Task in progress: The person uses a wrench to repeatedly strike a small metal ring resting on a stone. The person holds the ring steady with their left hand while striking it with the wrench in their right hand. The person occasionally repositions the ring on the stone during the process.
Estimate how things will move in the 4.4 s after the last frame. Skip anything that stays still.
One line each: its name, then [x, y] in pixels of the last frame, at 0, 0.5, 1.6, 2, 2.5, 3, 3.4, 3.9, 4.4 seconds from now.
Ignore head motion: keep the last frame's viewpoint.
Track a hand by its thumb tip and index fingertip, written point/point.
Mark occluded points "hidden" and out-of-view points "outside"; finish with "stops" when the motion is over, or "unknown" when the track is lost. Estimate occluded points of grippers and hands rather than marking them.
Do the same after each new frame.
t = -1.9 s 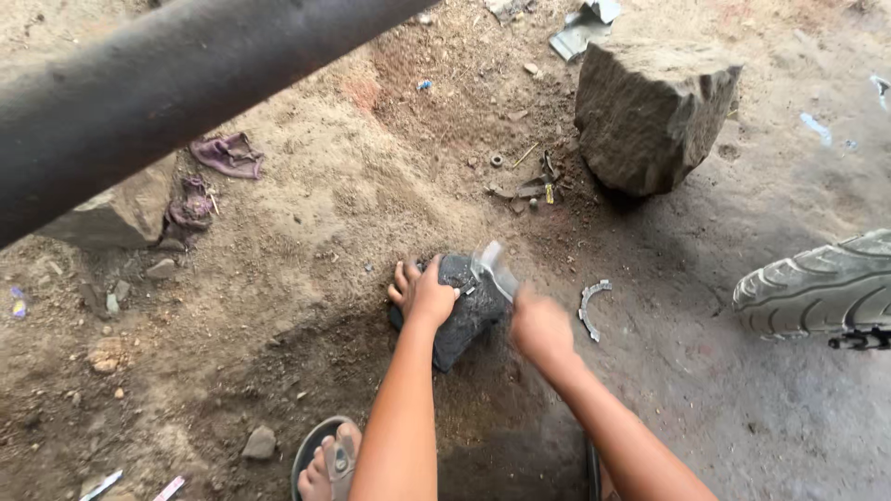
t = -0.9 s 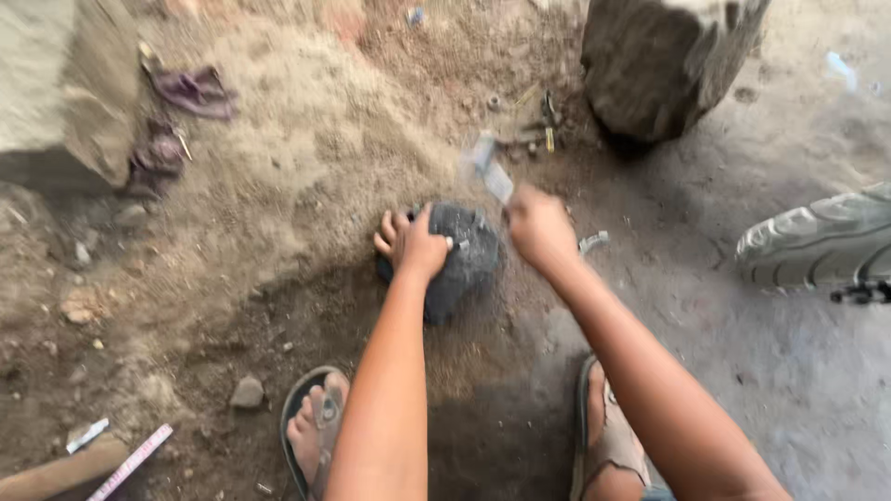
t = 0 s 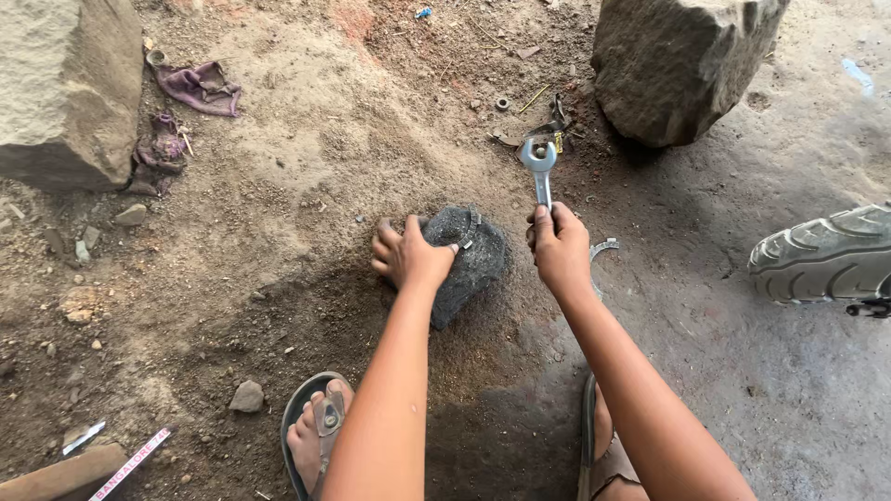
silver open-ended wrench: [544, 206] [517, 254] [504, 256] [510, 256] [531, 224] [534, 211] [513, 260] [514, 264] [518, 251]
right hand: [539, 209]/[532, 224] [507, 245]/[514, 253] [487, 252]/[501, 263] [493, 249]/[512, 254] [521, 227]/[531, 231] [518, 218]/[520, 232] [500, 257]/[511, 263] [495, 253]/[510, 266] [500, 248]/[515, 254]

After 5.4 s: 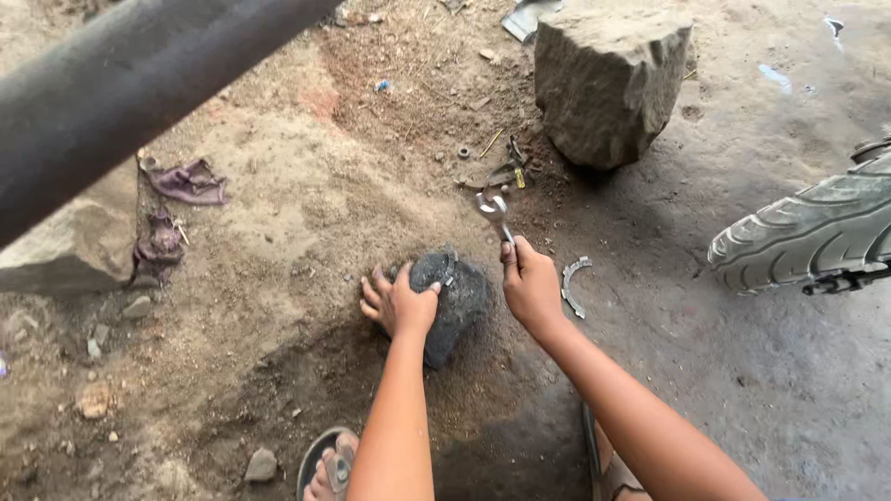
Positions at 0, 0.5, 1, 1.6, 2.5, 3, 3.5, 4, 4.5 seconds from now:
silver open-ended wrench: [511, 248] [486, 297] [508, 236] [495, 267] [496, 287] [495, 305] [490, 297] [524, 240] [485, 318]
toothed metal half ring: [445, 283] [443, 283] [441, 273] [443, 283] [444, 289] [442, 291] [443, 297] [438, 295] [434, 299]
left hand: [440, 285]/[408, 265] [439, 286]/[409, 265] [440, 275]/[408, 253] [438, 285]/[407, 265] [443, 291]/[388, 256] [443, 293]/[386, 262] [443, 301]/[393, 266] [438, 297]/[406, 268] [437, 299]/[406, 272]
right hand: [502, 255]/[503, 262] [485, 291]/[494, 297] [502, 257]/[504, 266] [475, 270]/[485, 285] [490, 286]/[491, 292] [480, 302]/[493, 312] [478, 297]/[491, 303] [510, 243]/[510, 255] [475, 316]/[488, 318]

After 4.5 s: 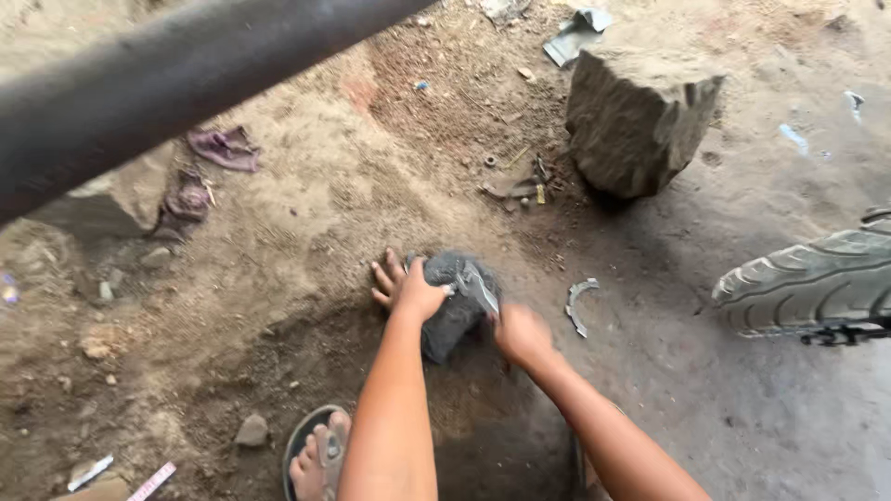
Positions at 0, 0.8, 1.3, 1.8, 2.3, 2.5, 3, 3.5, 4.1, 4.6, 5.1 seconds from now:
silver open-ended wrench: [497, 313] [494, 320] [517, 283] [506, 305] [503, 310] [518, 260] [524, 277] [539, 259] [383, 310] [387, 293] [394, 299]
left hand: [452, 289]/[424, 260] [453, 286]/[423, 257] [447, 288]/[427, 247] [455, 287]/[429, 250] [453, 287]/[425, 250] [451, 291]/[429, 252] [373, 298]/[353, 292] [462, 320]/[452, 285] [394, 313]/[416, 312] [396, 305]/[410, 309] [398, 307]/[414, 311]
right hand: [489, 309]/[500, 314] [487, 315]/[498, 315] [512, 288]/[515, 288] [507, 287]/[514, 293] [495, 300]/[507, 305] [506, 256]/[517, 261] [519, 266]/[507, 276] [533, 253]/[528, 256] [490, 264]/[478, 275] [465, 293]/[503, 268] [445, 299]/[480, 263]

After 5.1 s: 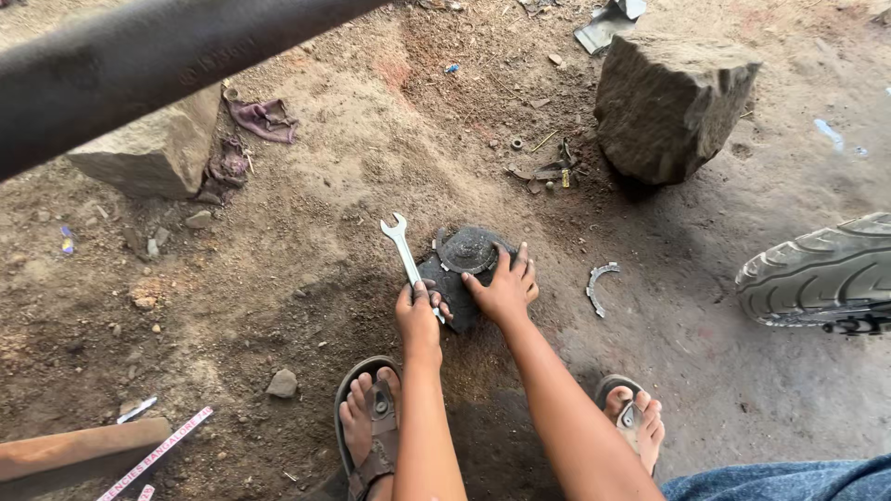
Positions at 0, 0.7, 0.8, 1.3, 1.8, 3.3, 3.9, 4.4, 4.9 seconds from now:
silver open-ended wrench: [415, 274] [461, 259] [473, 257] [576, 259] [563, 256] [544, 261] [541, 228] [535, 274] [531, 261]
toothed metal half ring: [445, 266] [445, 266] [445, 266] [469, 285] [474, 275] [477, 271] [478, 270] [477, 267] [475, 277]
left hand: [419, 281]/[435, 287] [459, 289]/[459, 275] [469, 285]/[472, 268] [458, 286]/[459, 242] [460, 278]/[452, 244] [471, 273]/[448, 229] [470, 274]/[448, 231] [472, 271]/[448, 229] [470, 280]/[448, 236]
right hand: [464, 279]/[499, 246] [455, 254]/[458, 255] [471, 256]/[464, 255] [569, 251]/[570, 259] [556, 252]/[553, 252] [522, 264]/[518, 261] [529, 210]/[531, 222] [512, 270]/[524, 279] [503, 258]/[518, 266]

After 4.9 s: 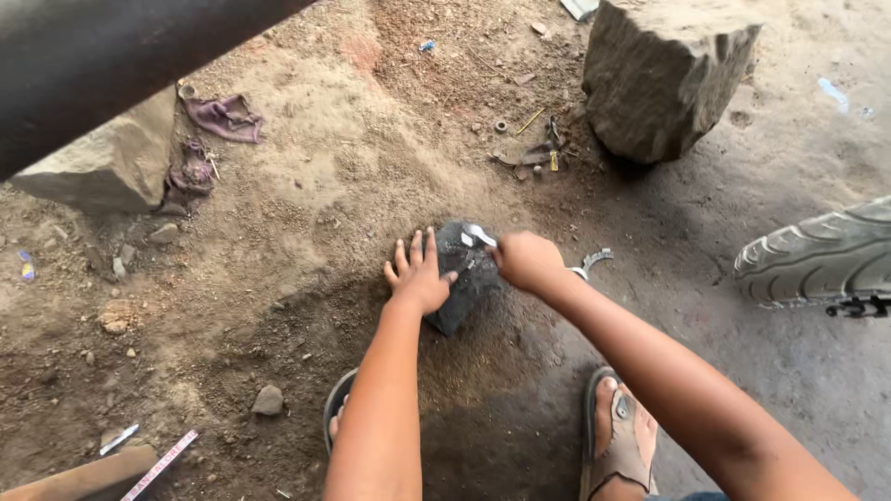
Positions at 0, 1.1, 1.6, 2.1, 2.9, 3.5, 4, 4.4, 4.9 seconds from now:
silver open-ended wrench: [518, 253] [523, 218] [516, 274] [540, 253] [533, 288] [545, 249] [538, 251] [528, 255] [526, 225]
toothed metal half ring: [459, 270] [461, 272] [463, 268] [461, 272] [459, 279] [466, 265] [467, 257] [474, 252] [476, 250]
left hand: [454, 275]/[428, 228] [450, 272]/[426, 228] [454, 272]/[429, 226] [450, 273]/[407, 232] [452, 276]/[444, 217] [456, 270]/[430, 245] [449, 289]/[474, 221] [462, 282]/[480, 206] [466, 283]/[477, 209]
right hand: [488, 252]/[504, 258] [509, 207]/[518, 217] [488, 261]/[499, 267] [509, 234]/[512, 240] [494, 286]/[508, 289] [508, 240]/[521, 248] [502, 245]/[514, 249] [493, 248]/[507, 254] [509, 207]/[508, 219]

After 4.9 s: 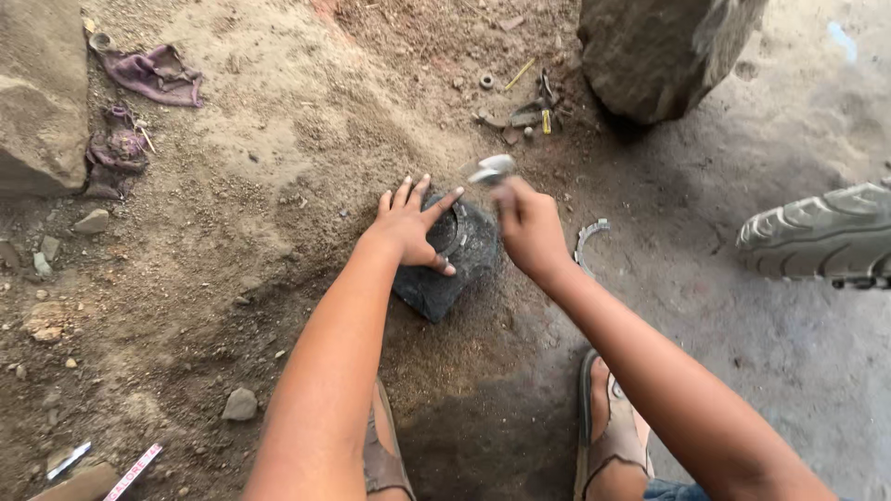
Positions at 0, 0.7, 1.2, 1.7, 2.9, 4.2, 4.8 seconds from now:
silver open-ended wrench: [518, 213] [502, 257] [544, 186] [536, 204] [529, 200] [554, 207] [579, 212]
toothed metal half ring: [459, 238] [461, 247] [460, 242] [461, 236] [457, 244] [463, 246] [480, 290]
left hand: [449, 277]/[459, 189] [453, 281]/[464, 190] [455, 274]/[461, 188] [454, 268]/[457, 187] [449, 281]/[457, 194] [451, 285]/[463, 192] [450, 249]/[403, 235]
right hand: [499, 193]/[497, 205] [493, 243]/[501, 245] [529, 191]/[534, 201] [494, 204]/[492, 192] [481, 233]/[513, 222] [523, 173]/[527, 193] [599, 175]/[587, 169]

